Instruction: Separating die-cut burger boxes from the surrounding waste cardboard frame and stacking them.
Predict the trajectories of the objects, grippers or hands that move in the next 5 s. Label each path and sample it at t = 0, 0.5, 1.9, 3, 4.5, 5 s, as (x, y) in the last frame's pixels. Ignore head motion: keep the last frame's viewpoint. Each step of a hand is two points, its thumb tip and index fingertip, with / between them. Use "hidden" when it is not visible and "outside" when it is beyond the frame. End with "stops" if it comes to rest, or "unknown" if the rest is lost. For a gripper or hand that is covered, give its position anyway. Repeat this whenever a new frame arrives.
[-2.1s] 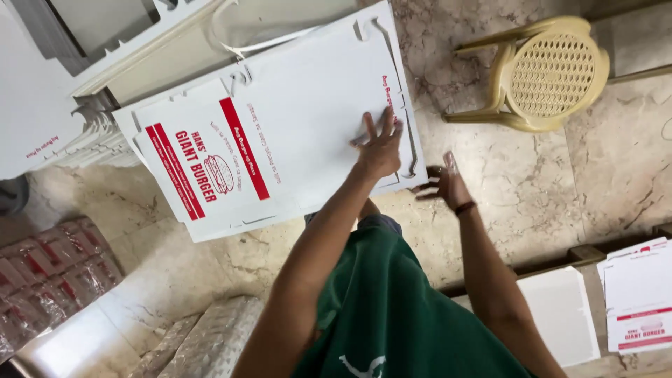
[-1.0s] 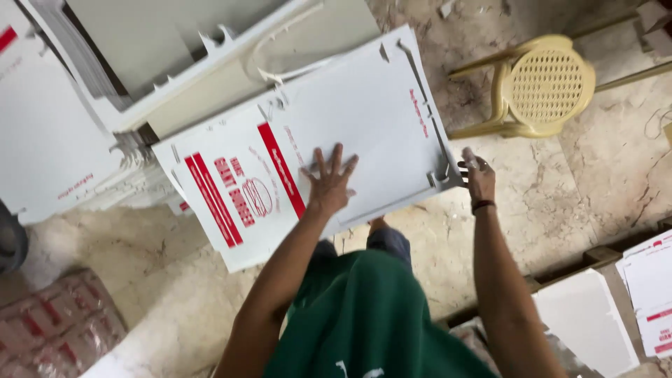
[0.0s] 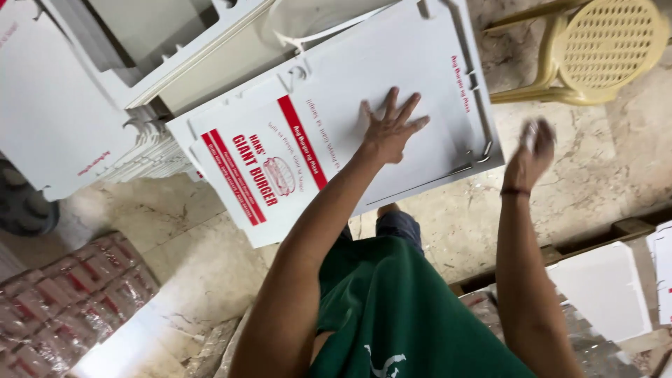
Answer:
bunch of white cardboard waste frames: (338, 118) (348, 130) (346, 134) (343, 136) (327, 150) (334, 144)
left hand: (396, 153)/(426, 118) (349, 198)/(372, 157) (323, 197)/(349, 170) (257, 228)/(256, 215) (245, 232)/(238, 232) (244, 229)/(244, 233)
right hand: (527, 123)/(534, 120) (359, 203)/(360, 229) (339, 198)/(343, 201) (349, 205)/(345, 226) (461, 24)/(463, 14) (464, 20)/outside

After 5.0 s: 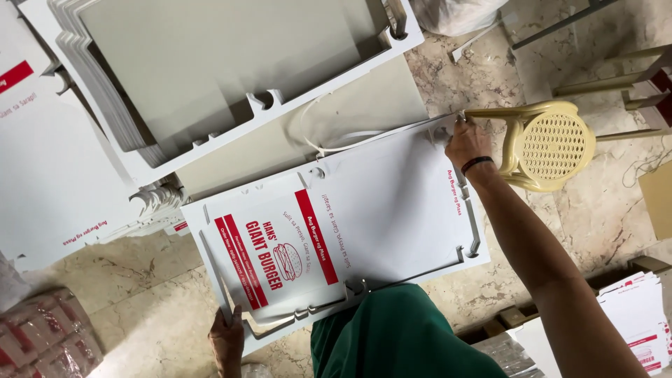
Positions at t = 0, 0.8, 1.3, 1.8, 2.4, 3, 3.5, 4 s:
bunch of white cardboard waste frames: (338, 231) (343, 232) (344, 240) (350, 248) (374, 253) (385, 253) (372, 273) (356, 224)
left hand: (238, 309)/(236, 312) (242, 307)/(240, 314) (242, 310)/(242, 319) (241, 317)/(240, 338) (230, 359)/(230, 360) (233, 369)/(226, 356) outside outside
right hand: (450, 136)/(459, 115) (472, 138)/(475, 116) (468, 158)/(463, 149) (464, 157)/(472, 144) (523, 146)/(513, 163) (541, 136)/(527, 145) (499, 169)/(509, 182) unknown

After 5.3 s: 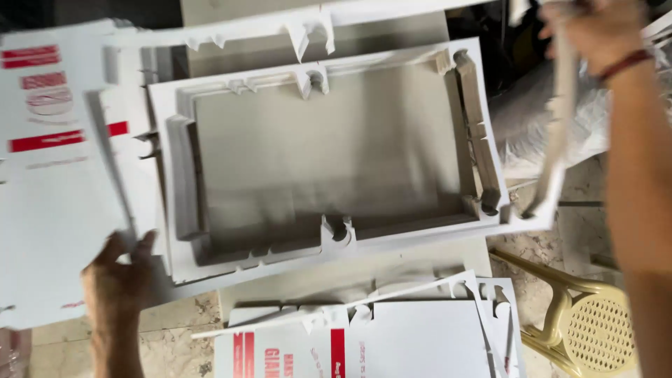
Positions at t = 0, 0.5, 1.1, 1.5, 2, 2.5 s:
bunch of white cardboard waste frames: (336, 147) (332, 158) (325, 158) (323, 157) (330, 159) (330, 159)
thin torn white cardboard waste frame: (378, 341) (378, 341) (378, 341) (378, 341) (378, 341) (400, 351)
left hand: (148, 235)/(142, 251) (181, 223)/(175, 220) (199, 279)/(210, 258) (199, 276)/(204, 258) outside outside
right hand: (546, 17)/(543, 34) (479, 81)/(492, 86) (484, 234)/(474, 201) (482, 231)/(493, 227) (489, 343)/(521, 318) (522, 352)/(520, 342)

